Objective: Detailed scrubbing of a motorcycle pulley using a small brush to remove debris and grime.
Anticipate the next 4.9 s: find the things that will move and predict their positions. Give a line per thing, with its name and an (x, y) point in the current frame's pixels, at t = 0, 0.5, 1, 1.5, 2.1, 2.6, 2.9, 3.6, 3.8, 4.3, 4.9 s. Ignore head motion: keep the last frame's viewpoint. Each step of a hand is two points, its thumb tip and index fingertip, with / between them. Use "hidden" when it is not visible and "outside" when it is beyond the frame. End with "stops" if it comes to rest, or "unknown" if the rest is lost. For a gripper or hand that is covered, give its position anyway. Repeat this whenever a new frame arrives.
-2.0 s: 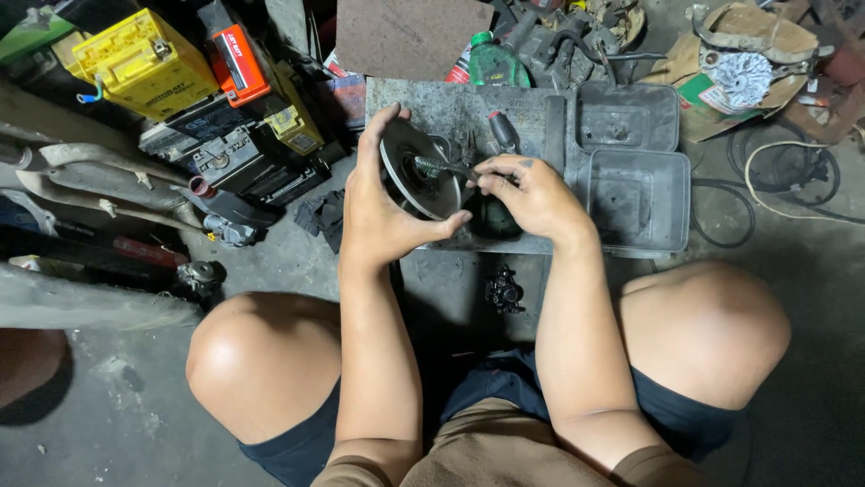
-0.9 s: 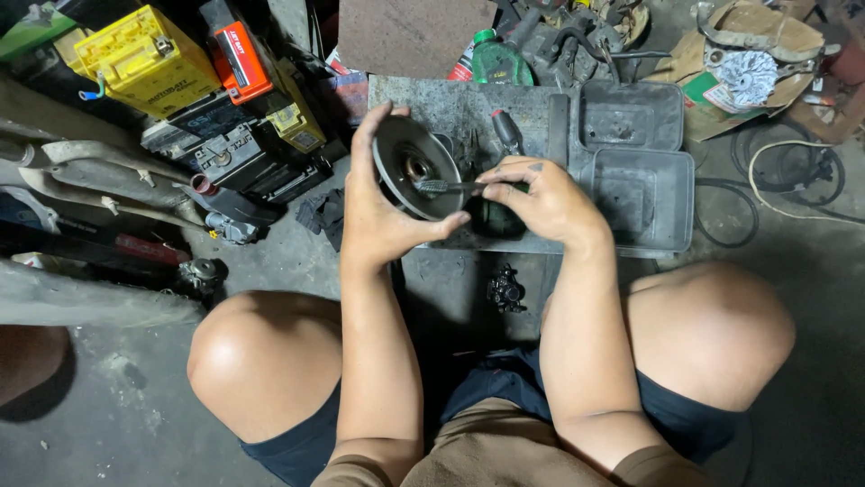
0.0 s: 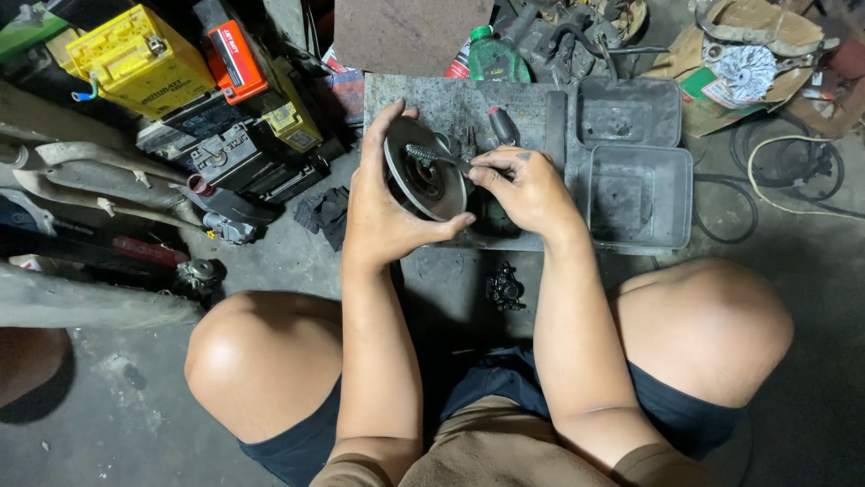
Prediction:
round metal pulley with shaft: (423, 169) (418, 169) (401, 162) (405, 166) (401, 161) (408, 163) (416, 170) (413, 171) (418, 174) (410, 169) (400, 164)
small dark scrubbing brush: (443, 160) (447, 161) (452, 171) (458, 177) (454, 162) (453, 159) (450, 149) (450, 166) (452, 152) (446, 176) (449, 186)
left hand: (471, 216)/(397, 103) (470, 217)/(389, 101) (457, 204)/(361, 97) (458, 207)/(371, 90) (451, 203)/(367, 93) (459, 209)/(368, 95) (469, 216)/(380, 96) (464, 224)/(375, 98) (467, 230)/(383, 100) (462, 213)/(367, 96) (454, 200)/(356, 94)
right hand: (472, 171)/(471, 172) (475, 176)/(470, 178) (488, 185)/(485, 189) (486, 194)/(481, 189) (492, 184)/(484, 182) (481, 175)/(478, 172) (474, 167)/(474, 159) (484, 188)/(476, 188) (479, 166)/(473, 163) (480, 196)/(484, 219) (478, 204)/(502, 231)

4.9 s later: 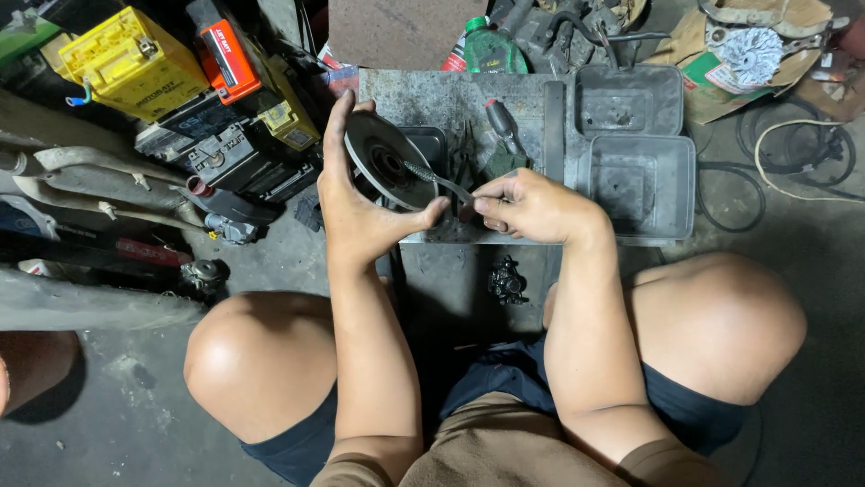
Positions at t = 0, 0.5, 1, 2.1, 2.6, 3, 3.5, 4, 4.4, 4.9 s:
round metal pulley with shaft: (391, 162) (388, 159) (391, 160) (398, 156) (407, 161) (397, 158) (407, 165) (427, 182) (406, 167) (436, 176)
small dark scrubbing brush: (443, 183) (449, 177) (446, 185) (456, 175) (450, 164) (454, 168) (460, 145) (441, 153) (462, 175) (473, 123)
left hand: (447, 197)/(342, 92) (443, 199)/(343, 95) (448, 200)/(350, 99) (444, 196)/(362, 94) (447, 203)/(377, 97) (441, 200)/(360, 98) (453, 215)/(373, 95) (461, 245)/(409, 106) (450, 218)/(372, 96) (470, 229)/(421, 101)
right hand: (474, 199)/(498, 227) (488, 198)/(479, 212) (483, 204)/(482, 220) (497, 198)/(483, 214) (482, 187)/(476, 179) (492, 188)/(480, 187) (480, 161)/(483, 150) (475, 170)/(477, 161) (490, 184)/(501, 189) (476, 181)/(470, 131)

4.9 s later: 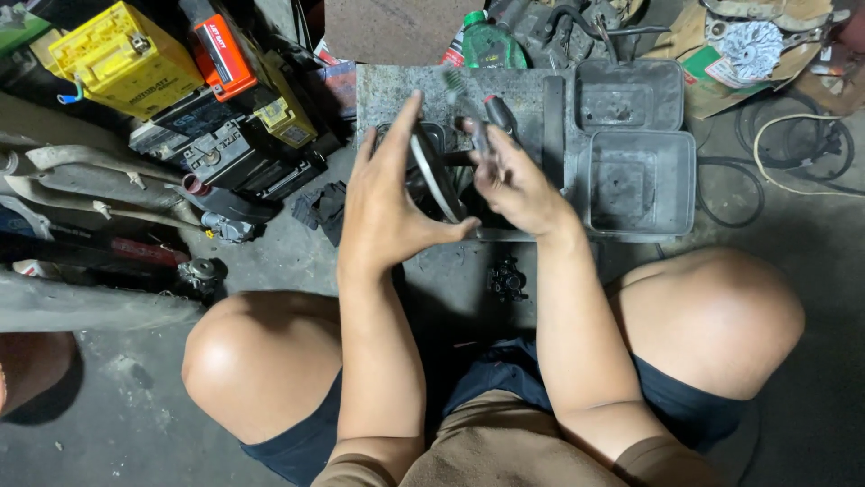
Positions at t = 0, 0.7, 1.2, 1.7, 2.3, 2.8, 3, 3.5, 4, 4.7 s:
round metal pulley with shaft: (432, 173) (456, 158) (456, 154) (442, 159) (425, 148) (415, 144) (418, 146) (426, 146) (422, 144) (441, 152)
small dark scrubbing brush: (470, 119) (481, 98) (485, 94) (484, 112) (479, 149) (476, 174) (481, 157) (482, 141) (470, 164) (471, 171)
left hand: (467, 227)/(416, 97) (479, 221)/(434, 114) (488, 213)/(435, 131) (466, 205)/(416, 131) (447, 199)/(396, 120) (436, 188)/(386, 120) (441, 193)/(390, 123) (445, 195)/(397, 126) (439, 196)/(393, 122) (445, 209)/(418, 131)
right hand: (474, 178)/(467, 127) (470, 168)/(478, 108) (465, 161)/(480, 108) (506, 130)/(495, 128) (512, 159)/(508, 156) (512, 179)/(509, 177) (513, 163)/(512, 163) (509, 162)/(518, 154) (510, 183)/(515, 180) (515, 186)/(519, 184)

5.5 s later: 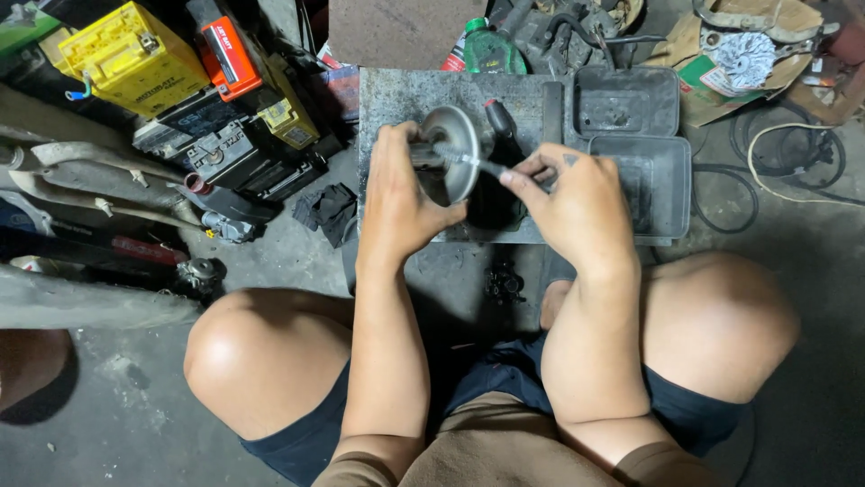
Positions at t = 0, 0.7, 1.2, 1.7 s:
round metal pulley with shaft: (447, 154) (435, 153) (404, 145) (394, 142)
small dark scrubbing brush: (480, 165) (493, 130) (458, 153) (462, 158)
left hand: (457, 204)/(422, 130) (452, 196)/(387, 135) (407, 201)/(354, 131) (393, 195)/(341, 137)
right hand: (515, 177)/(520, 179) (528, 155)/(532, 154) (491, 174)/(500, 171) (494, 177)/(496, 175)

